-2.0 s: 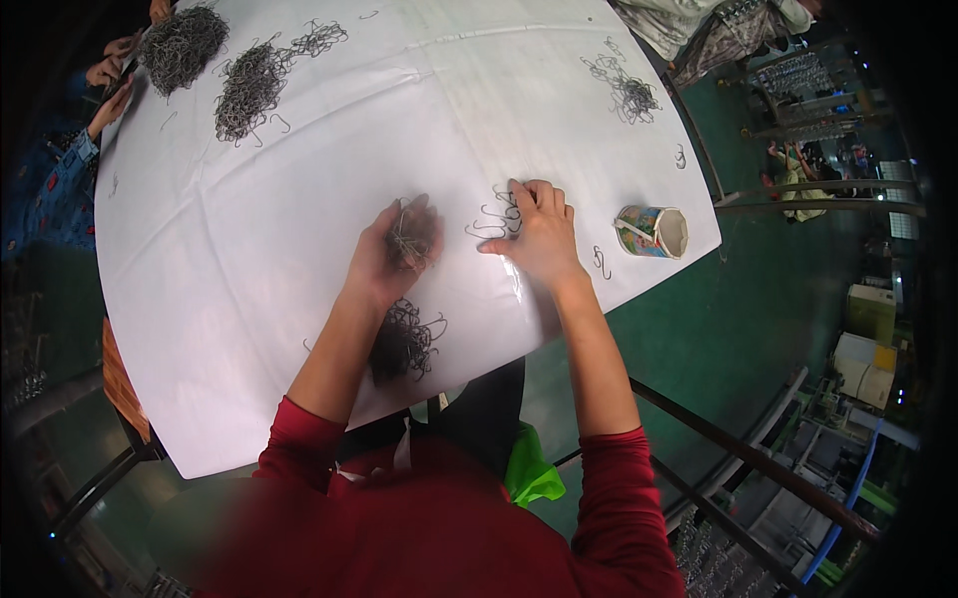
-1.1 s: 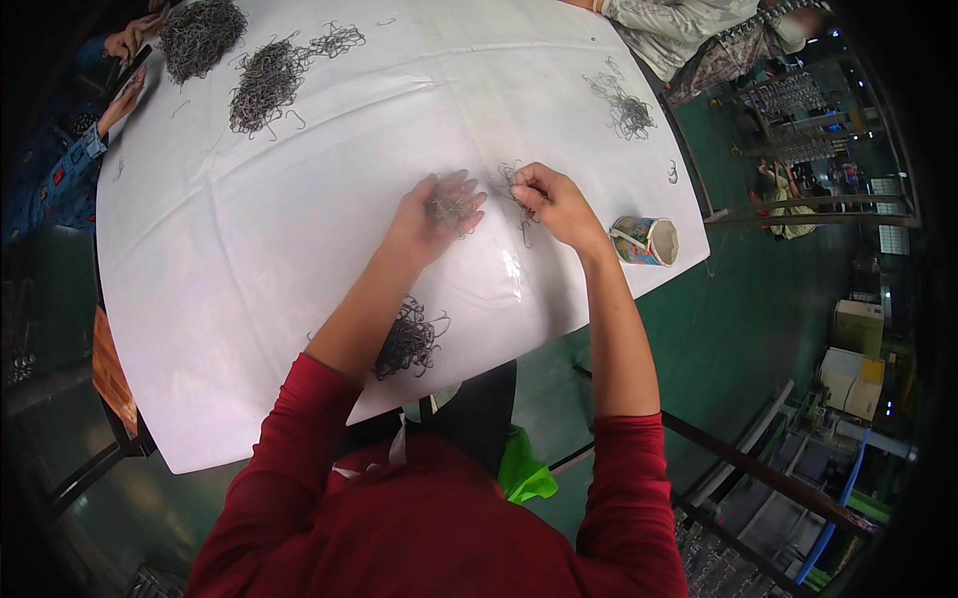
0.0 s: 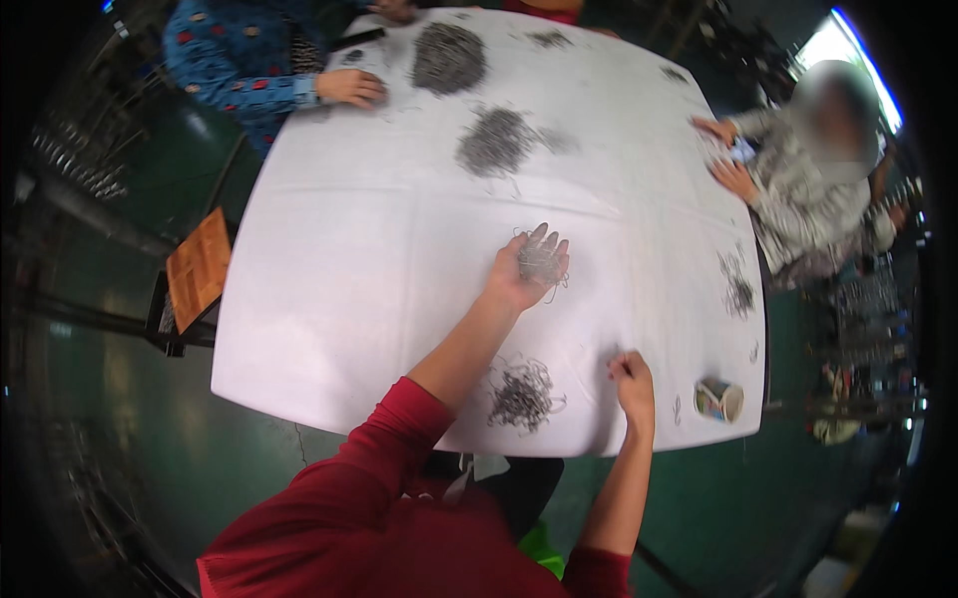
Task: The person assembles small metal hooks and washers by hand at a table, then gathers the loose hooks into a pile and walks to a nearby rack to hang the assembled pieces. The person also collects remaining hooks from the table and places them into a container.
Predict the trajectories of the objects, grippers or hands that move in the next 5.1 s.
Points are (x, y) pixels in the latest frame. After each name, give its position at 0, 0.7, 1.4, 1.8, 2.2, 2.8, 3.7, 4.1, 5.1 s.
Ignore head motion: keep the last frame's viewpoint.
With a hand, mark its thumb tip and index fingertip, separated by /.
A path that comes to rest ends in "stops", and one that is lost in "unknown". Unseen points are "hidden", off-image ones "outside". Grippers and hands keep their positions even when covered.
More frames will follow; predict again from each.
handful of metal hooks: (539, 262) (304, 140) (486, 221) (556, 258) (542, 264) (524, 271) (373, 274) (349, 296) (347, 295)
left hand: (520, 235)/(541, 226) (287, 138)/(296, 122) (467, 198)/(488, 184) (551, 243)/(564, 248) (570, 281)/(568, 282) (486, 231)/(522, 235) (365, 260)/(383, 240) (337, 284)/(352, 262) (327, 265)/(340, 257)
right hand: (614, 363)/(615, 366) (637, 367)/(633, 370) (553, 248)/(515, 234) (582, 257)/(561, 229) (577, 278)/(564, 255) (547, 237)/(530, 240) (577, 372)/(597, 351) (523, 347)/(548, 322) (567, 336)/(573, 316)

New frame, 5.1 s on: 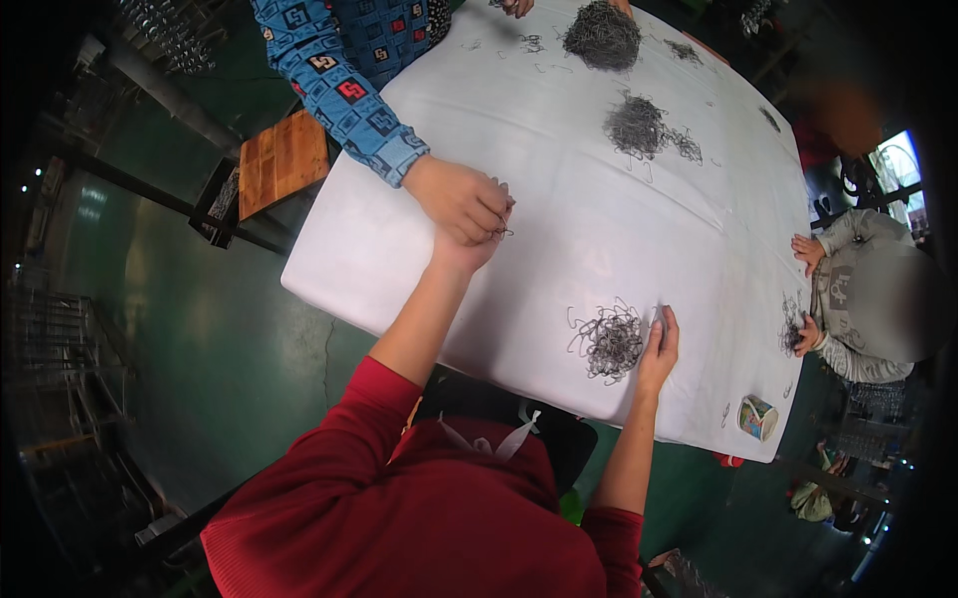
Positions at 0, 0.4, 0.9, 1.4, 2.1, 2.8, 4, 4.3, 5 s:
handful of metal hooks: (480, 221) (480, 220) (503, 225) (536, 237) (710, 331) (794, 409) (690, 315) (679, 333) (701, 337)
left hand: (472, 185)/(488, 182) (462, 182)/(487, 174) (481, 205)/(507, 193) (531, 225)/(562, 217) (716, 314)/(734, 310) (800, 390)/(808, 393) (683, 291)/(689, 280) (669, 311)/(679, 299) (694, 318)/(707, 306)
right hand: (658, 324)/(666, 309) (637, 286)/(633, 277) (536, 217)/(539, 202) (526, 246)/(556, 218) (694, 458)/(703, 455) (757, 498)/(757, 493) (741, 289)/(741, 282) (724, 294)/(722, 288) (749, 323)/(749, 319)

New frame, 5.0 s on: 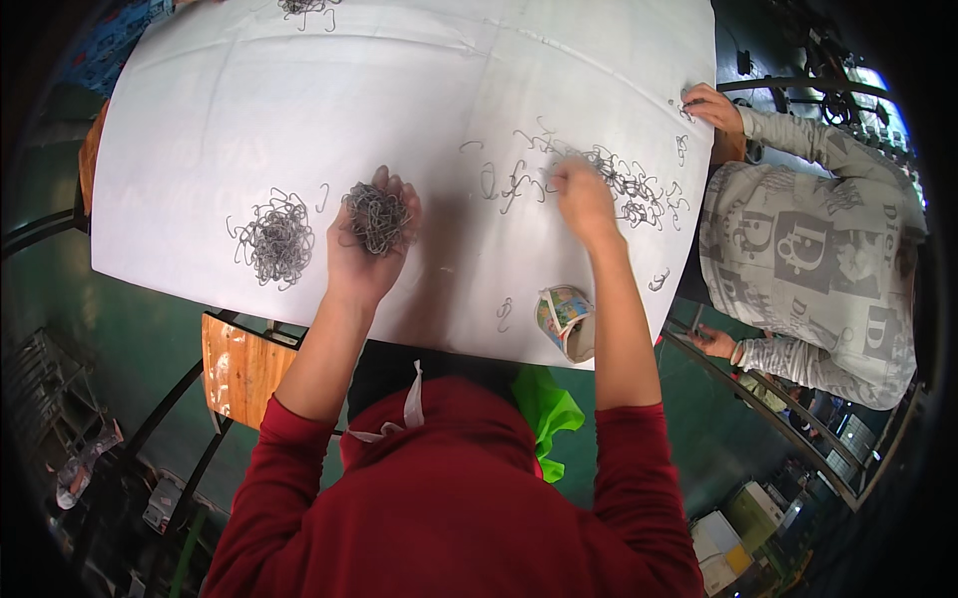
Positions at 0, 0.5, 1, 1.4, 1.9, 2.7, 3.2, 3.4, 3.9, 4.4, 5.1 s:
handful of metal hooks: (377, 217) (388, 210) (388, 216) (389, 216) (393, 221) (427, 218) (407, 222) (414, 219) (427, 221) (452, 222) (391, 218)
loose batch of metal hooks: (614, 182) (592, 180) (584, 174) (602, 189) (615, 190) (600, 183) (600, 183) (600, 183) (604, 180) (602, 180) (581, 180)
left hand: (355, 193)/(382, 170) (367, 183)/(394, 164) (370, 188)/(397, 169) (371, 192)/(398, 173) (374, 195)/(401, 178) (408, 192)/(438, 184) (388, 192)/(414, 184) (398, 191)/(424, 183) (412, 193)/(438, 187) (438, 191)/(470, 185) (372, 190)/(396, 181)
right hand: (562, 176)/(563, 170) (594, 157)/(599, 153) (595, 161)/(603, 157) (523, 165)/(535, 168) (541, 162)/(549, 164) (483, 191)/(487, 184) (528, 184)/(535, 181) (480, 204)/(489, 195) (565, 198)/(565, 190) (492, 213)/(500, 203) (614, 157)/(622, 135)

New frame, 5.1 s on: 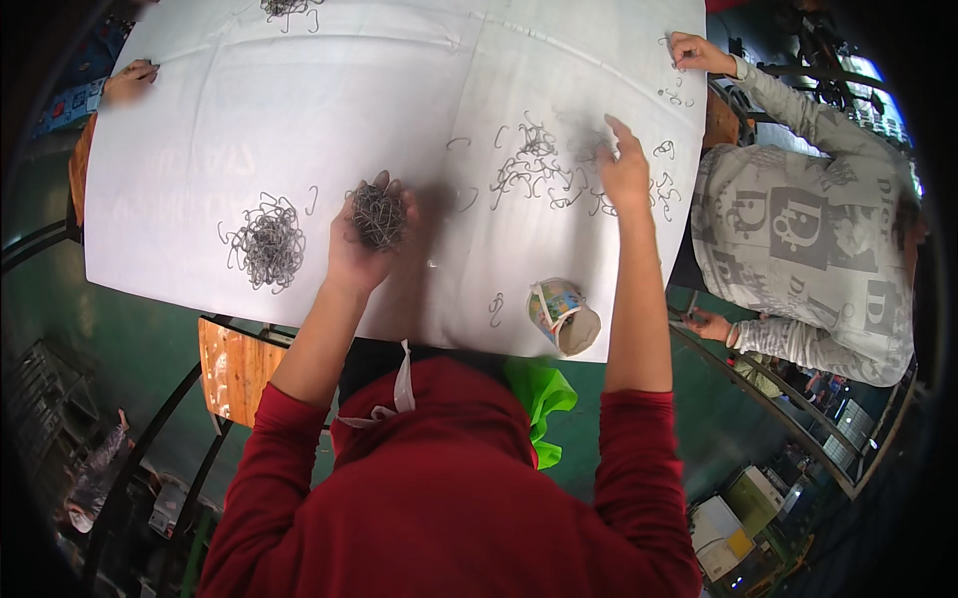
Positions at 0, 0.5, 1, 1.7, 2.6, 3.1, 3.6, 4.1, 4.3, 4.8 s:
handful of metal hooks: (377, 214) (365, 210) (343, 211) (337, 216) (326, 234) (311, 240) (322, 225) (331, 221) stops
loose batch of metal hooks: (566, 167) (572, 165) (571, 171) (570, 179) (556, 171) (562, 176) (583, 178) (550, 183) (546, 179) (554, 180)
left hand: (357, 188)/(381, 177) (343, 184)/(367, 170) (326, 187)/(342, 171) (319, 193)/(336, 176) (306, 215)/(321, 197) (288, 217)/(303, 198) (306, 203)/(319, 181) (310, 198)/(328, 179) (308, 200)/(324, 179) (311, 190)/(328, 170)
right hand: (600, 143)/(607, 122) (451, 234)/(472, 181) (497, 153)/(491, 123) (474, 220)/(478, 217) (479, 153)/(478, 149) (405, 188)/(398, 149) (449, 174)/(474, 138) (555, 146)/(551, 132) (563, 162)/(563, 151) (573, 214)/(577, 205)

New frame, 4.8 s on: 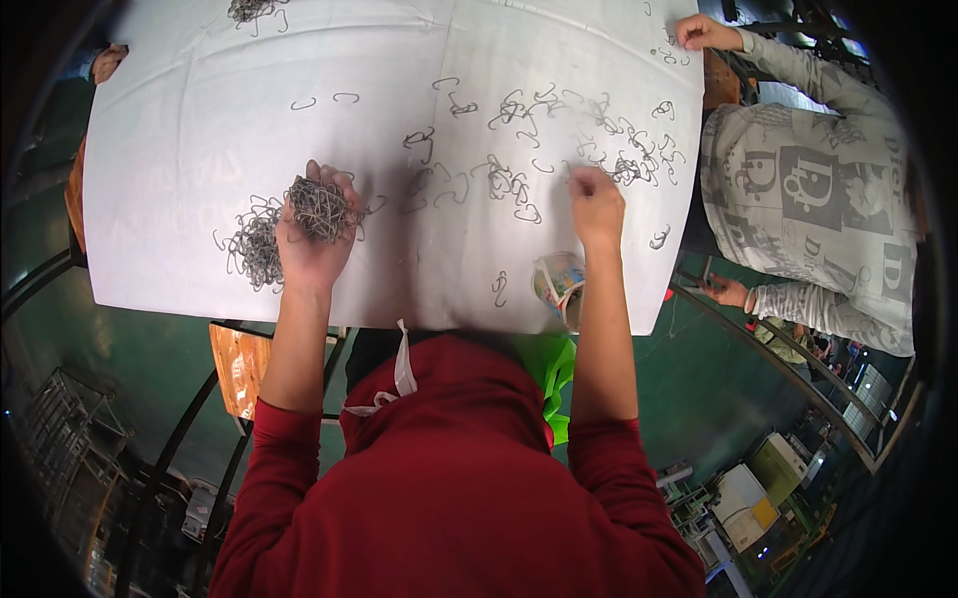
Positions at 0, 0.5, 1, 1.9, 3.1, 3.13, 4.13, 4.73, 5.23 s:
handful of metal hooks: (319, 208) (311, 216) (313, 220) (339, 209) (340, 222) (342, 221) (287, 274) (245, 299) (203, 331)
loose batch of metal hooks: (549, 149) (541, 148) (549, 147) (530, 147) (518, 150) (519, 149) (448, 147) (337, 175) (326, 180)
left hand: (298, 186)/(312, 165) (288, 198)/(300, 176) (293, 203)/(303, 177) (319, 184)/(333, 164) (320, 195)/(336, 174) (321, 197)/(338, 175) (263, 243)/(278, 233) (218, 274)/(230, 262) (180, 316)/(180, 305)
right hand: (573, 183)/(577, 174) (562, 164)/(557, 152) (504, 210)/(509, 209) (586, 140)/(587, 130) (600, 106)/(620, 83) (579, 108)/(597, 81) (512, 147)/(555, 141) (362, 85)/(380, 51) (356, 167)/(358, 126)

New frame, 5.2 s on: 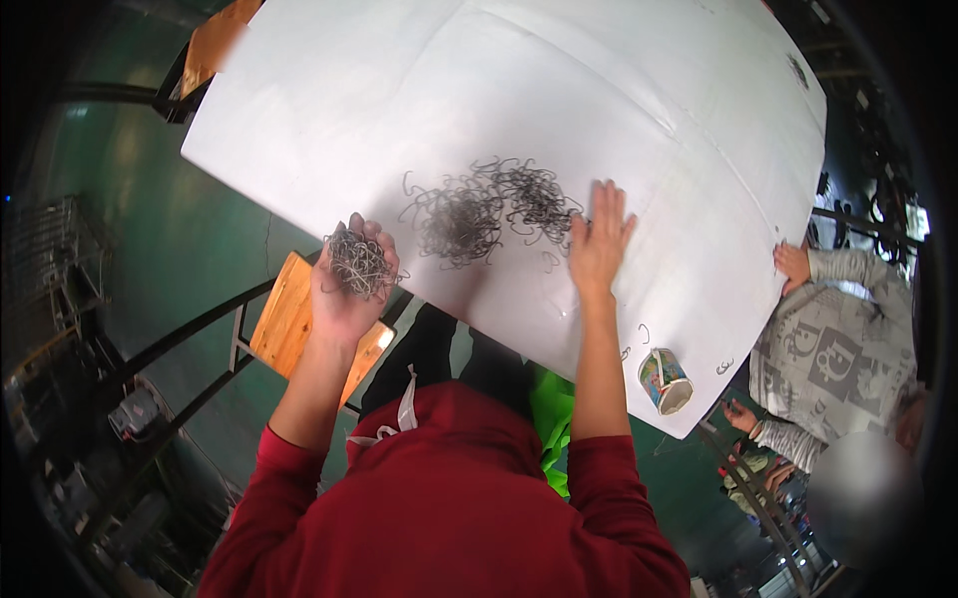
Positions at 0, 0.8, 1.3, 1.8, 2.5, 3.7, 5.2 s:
handful of metal hooks: (359, 262) (304, 248) (323, 238) (359, 221) (461, 194) (408, 195) (540, 253)
dense pile of metal hooks: (457, 220) (416, 144) (404, 100) stops
left hand: (336, 230)/(351, 220) (280, 223)/(291, 211) (310, 214)/(318, 198) (350, 193)/(360, 174) (456, 159)/(474, 151) (386, 168)/(402, 152) (527, 220)/(550, 210)
right hand: (568, 208)/(590, 178) (387, 182)/(413, 122) (475, 236)/(493, 213) (490, 175)/(496, 169) (680, 264)/(702, 287) (457, 132)/(497, 105) (715, 299)/(720, 313)

